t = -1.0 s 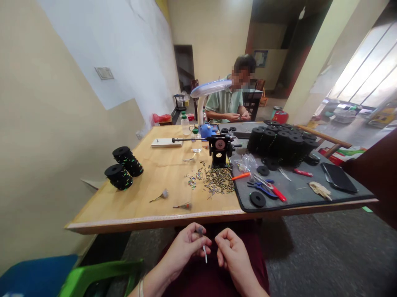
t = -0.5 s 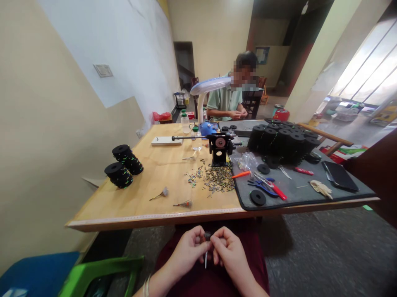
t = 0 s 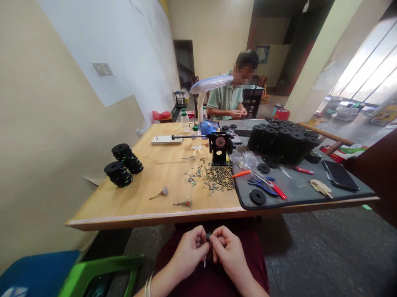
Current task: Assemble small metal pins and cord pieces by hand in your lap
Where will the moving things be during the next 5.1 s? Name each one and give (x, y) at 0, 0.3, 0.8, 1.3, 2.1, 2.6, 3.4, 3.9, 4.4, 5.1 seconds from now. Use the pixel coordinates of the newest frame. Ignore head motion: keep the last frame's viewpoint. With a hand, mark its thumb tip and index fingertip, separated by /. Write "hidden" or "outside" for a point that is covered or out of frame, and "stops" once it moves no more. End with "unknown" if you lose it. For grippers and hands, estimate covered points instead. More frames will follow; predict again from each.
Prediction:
gray pin bundle with white stem: (207, 242) (204, 240) (200, 236) (198, 236) (204, 240) (203, 238) (195, 226) (193, 230) (196, 231) (181, 203)
left hand: (214, 244)/(204, 244) (214, 239)/(210, 240) (212, 233)/(207, 237) (208, 233)/(207, 238) (210, 240)/(212, 245) (211, 240)/(212, 246) (200, 222)/(203, 224) (204, 230)/(206, 229) (208, 232)/(206, 240) (181, 205)/(188, 199)
right hand: (210, 234)/(213, 241) (213, 231)/(215, 239) (211, 236)/(215, 248) (210, 236)/(215, 248) (214, 231)/(216, 239) (215, 230)/(218, 239) (214, 245)/(217, 247) (215, 235)/(219, 242) (209, 238)/(209, 236) (212, 230)/(216, 238)

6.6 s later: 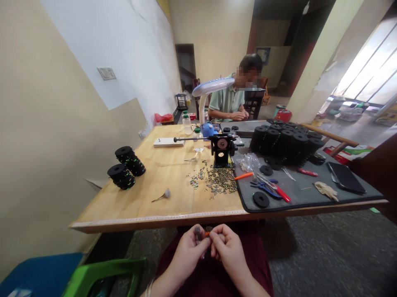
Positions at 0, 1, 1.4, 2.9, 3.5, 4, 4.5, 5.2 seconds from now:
gray pin bundle with white stem: (198, 236) (196, 231) (196, 231) (197, 237) (195, 220) (175, 193) (168, 196) (195, 228)
gray pin bundle with orange and green bits: (206, 233) (202, 231) (202, 232) (201, 235) (202, 220) (184, 191) (192, 186) (192, 186)
left hand: (213, 236)/(203, 239) (211, 233)/(207, 236) (212, 234)/(208, 236) (213, 240)/(212, 239) (205, 224)/(201, 225) (184, 195)/(183, 196) (185, 193)/(181, 196) (214, 227)/(210, 235)
right hand: (210, 230)/(212, 238) (212, 235)/(216, 248) (211, 237)/(215, 249) (214, 234)/(216, 242) (213, 243)/(220, 249) unknown

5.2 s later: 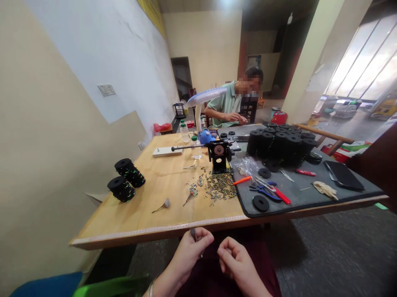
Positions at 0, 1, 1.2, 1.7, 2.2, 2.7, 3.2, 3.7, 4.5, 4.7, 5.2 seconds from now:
gray pin bundle with white stem: (195, 237) (209, 242) (213, 244) (214, 250) (215, 249) (208, 247) (205, 243) (205, 244) (206, 246) (205, 247) (200, 241)
left hand: (214, 235)/(211, 243) (213, 242)/(208, 243) (215, 244)/(211, 246) (219, 247)/(212, 255) (220, 249)/(213, 256) (220, 245)/(214, 251) (216, 243)/(211, 247) (215, 244)/(212, 249) (217, 247)/(214, 253) (218, 247)/(216, 253) (211, 237)/(210, 239)
right hand: (218, 245)/(221, 255) (219, 238)/(223, 247) (221, 236)/(224, 246) (218, 239)/(222, 249) (216, 240)/(220, 249) (217, 241)/(221, 251) (214, 249)/(218, 261) (217, 245)/(221, 256) (221, 237)/(224, 247) (219, 239)/(223, 248) (216, 256)/(222, 259)

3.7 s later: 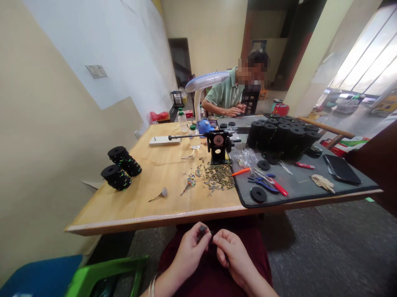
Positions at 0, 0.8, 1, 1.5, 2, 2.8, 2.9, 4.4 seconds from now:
left hand: (212, 233)/(209, 237) (214, 235)/(211, 240) (215, 235)/(212, 240) (209, 226)/(207, 228) (210, 231)/(210, 233) (212, 232)/(210, 239) stops
right hand: (214, 233)/(218, 244) (218, 226)/(221, 235) (216, 228)/(219, 236) (213, 243)/(218, 247) (215, 236)/(221, 243) (209, 236)/(210, 239) (209, 235)/(214, 243) (215, 229)/(217, 237)

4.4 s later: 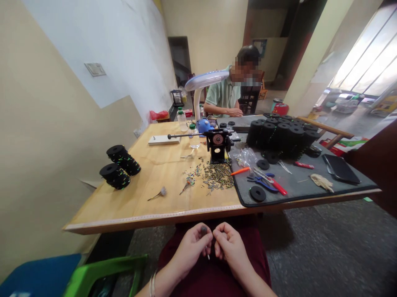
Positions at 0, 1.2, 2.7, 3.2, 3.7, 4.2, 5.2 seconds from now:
gray pin bundle with white stem: (205, 235) (204, 233) (205, 235) (198, 227) (191, 221) (200, 231) (203, 224)
left hand: (215, 233)/(211, 237) (215, 233)/(209, 238) (215, 239)/(212, 244) (210, 230)/(208, 234) (200, 220)/(201, 220) (214, 232)/(212, 234) (213, 225)/(211, 234)
right hand: (214, 228)/(216, 236) (212, 229)/(216, 239) (217, 225)/(218, 233) (207, 238)/(212, 243) (213, 242)/(217, 246) (214, 232)/(217, 241) (211, 228)/(211, 230)

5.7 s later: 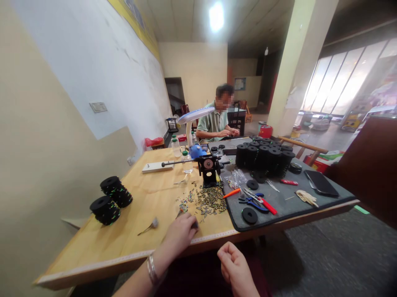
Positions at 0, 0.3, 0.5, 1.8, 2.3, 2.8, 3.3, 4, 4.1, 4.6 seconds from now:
small metal pin: hidden hidden hidden (203, 251) (205, 253) (205, 254) (208, 256) (205, 258) (204, 263) (211, 262)
left hand: (195, 226)/(197, 229) (201, 220)/(201, 216) (210, 212)/(212, 212) (205, 253)/(205, 252) (205, 254)/(206, 252) (206, 253)/(206, 252) (207, 255)/(208, 255) (205, 249)/(204, 255) (204, 247)/(201, 254) (183, 235)/(180, 239)
right hand: (220, 248)/(224, 257) (223, 248)/(226, 259) (224, 249)/(226, 259) (209, 259)/(212, 275) (207, 259)/(211, 275) (207, 259)/(211, 273) (207, 257)/(210, 269) (205, 258)/(209, 269) (204, 262)/(206, 273) (213, 258)/(212, 266)

